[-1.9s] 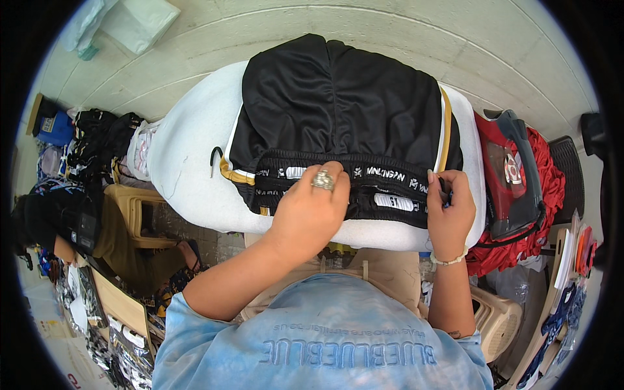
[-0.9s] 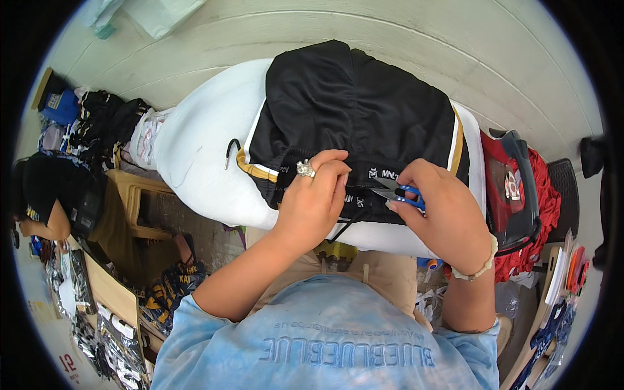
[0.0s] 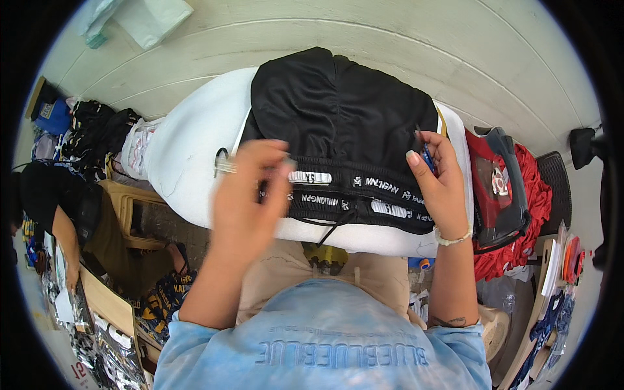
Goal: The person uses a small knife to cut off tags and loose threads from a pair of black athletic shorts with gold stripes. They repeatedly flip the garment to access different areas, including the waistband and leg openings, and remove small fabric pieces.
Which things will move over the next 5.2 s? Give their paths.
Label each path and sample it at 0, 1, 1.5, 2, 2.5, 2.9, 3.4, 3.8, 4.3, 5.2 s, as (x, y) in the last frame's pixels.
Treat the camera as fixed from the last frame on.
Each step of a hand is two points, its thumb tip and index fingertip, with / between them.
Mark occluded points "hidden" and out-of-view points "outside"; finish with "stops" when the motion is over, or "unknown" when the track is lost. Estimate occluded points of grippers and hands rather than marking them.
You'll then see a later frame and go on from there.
black athletic shorts with gold stripes: (341, 135) (349, 129) (347, 85) (345, 147) (345, 144) (346, 140) (344, 140) (347, 140) (346, 140) (342, 140)
blue and red thread snips: (428, 158) (482, 143) (508, 136) (487, 175) (466, 205) (459, 192) stops
left hand: (282, 172)/(276, 159) (265, 183)/(258, 144) (193, 119)/(170, 54) (246, 209)/(254, 175) (248, 179)/(247, 179) (251, 163)/(252, 172) (255, 161)/(257, 172) (255, 162)/(257, 173) (254, 159)/(259, 173) (248, 162)/(253, 173)
right hand: (408, 152)/(416, 139) (329, 174)/(330, 141) (496, 133)/(504, 118) (442, 221)/(440, 197) (448, 199)/(450, 199) (440, 181)/(444, 188) stops

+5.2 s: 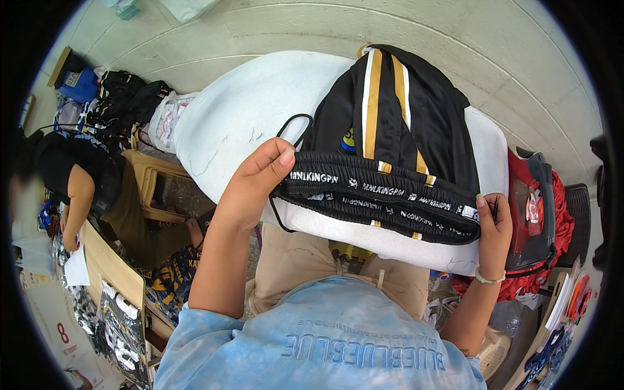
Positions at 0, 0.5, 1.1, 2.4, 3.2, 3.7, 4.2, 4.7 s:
black athletic shorts with gold stripes: (394, 141) (394, 142) (390, 142) (394, 142) (394, 144) (394, 145) (383, 179) (392, 186)
blue and red thread snips: (493, 211) (492, 210) (351, 200) (346, 202) (366, 196) (453, 236) (436, 298) (493, 161)
left hand: (291, 151)/(295, 163) (296, 154)/(298, 167) (308, 159)/(308, 168) (305, 166)/(305, 172) (306, 166)/(308, 168) (312, 214)/(325, 203) (273, 248)/(294, 258) (279, 162)/(290, 145)

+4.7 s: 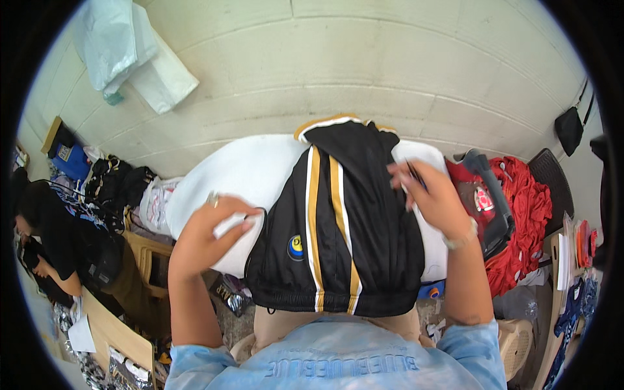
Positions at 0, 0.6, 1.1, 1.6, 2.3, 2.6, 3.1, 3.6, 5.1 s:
black athletic shorts with gold stripes: (339, 226) (345, 199) (349, 215) (351, 205) (348, 210) stops
blue and red thread snips: (417, 177) (428, 135) (391, 154) (408, 130) (388, 139) (392, 130) (371, 144) (370, 141) (379, 137)
left hand: (250, 225)/(255, 212) (305, 124)/(305, 118) (337, 164)/(338, 153) (321, 168)/(320, 169) (346, 149)/(342, 140) (338, 136)/(338, 130) (332, 132)/(335, 128) (338, 137)/(339, 133) (338, 142)/(339, 136)
right hand: (402, 180)/(393, 173) (413, 140)/(410, 151) (374, 161)/(381, 169) (384, 129)/(388, 127) (368, 142)/(369, 130) (375, 134)/(385, 125) (359, 154)/(363, 139) (357, 153)/(362, 138) (363, 143)/(373, 134)

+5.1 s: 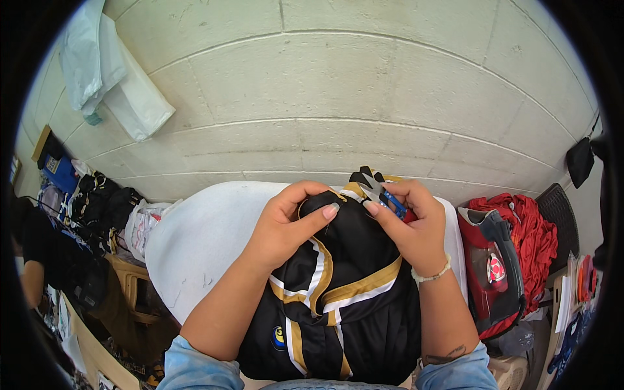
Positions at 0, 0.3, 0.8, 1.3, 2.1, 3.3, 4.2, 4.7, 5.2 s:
blue and red thread snips: (387, 200) (378, 208) (378, 196) (387, 210) (369, 210) (371, 213) (376, 215) (358, 248) (373, 214)
left hand: (333, 209)/(334, 197) (333, 210)/(329, 191) (331, 209)/(324, 185) (327, 202)/(326, 183) (318, 198)/(325, 187) (322, 203)/(330, 194) (322, 202)/(328, 194) (333, 211)/(334, 200) (332, 216)/(332, 215)
right hand: (366, 209)/(379, 195) (360, 222)/(370, 200) (357, 208)/(367, 188) (359, 216)/(373, 217) (349, 225)/(367, 197) (349, 227)/(361, 200) (347, 229)/(360, 219) (343, 250)/(347, 235) (351, 233)/(366, 207)

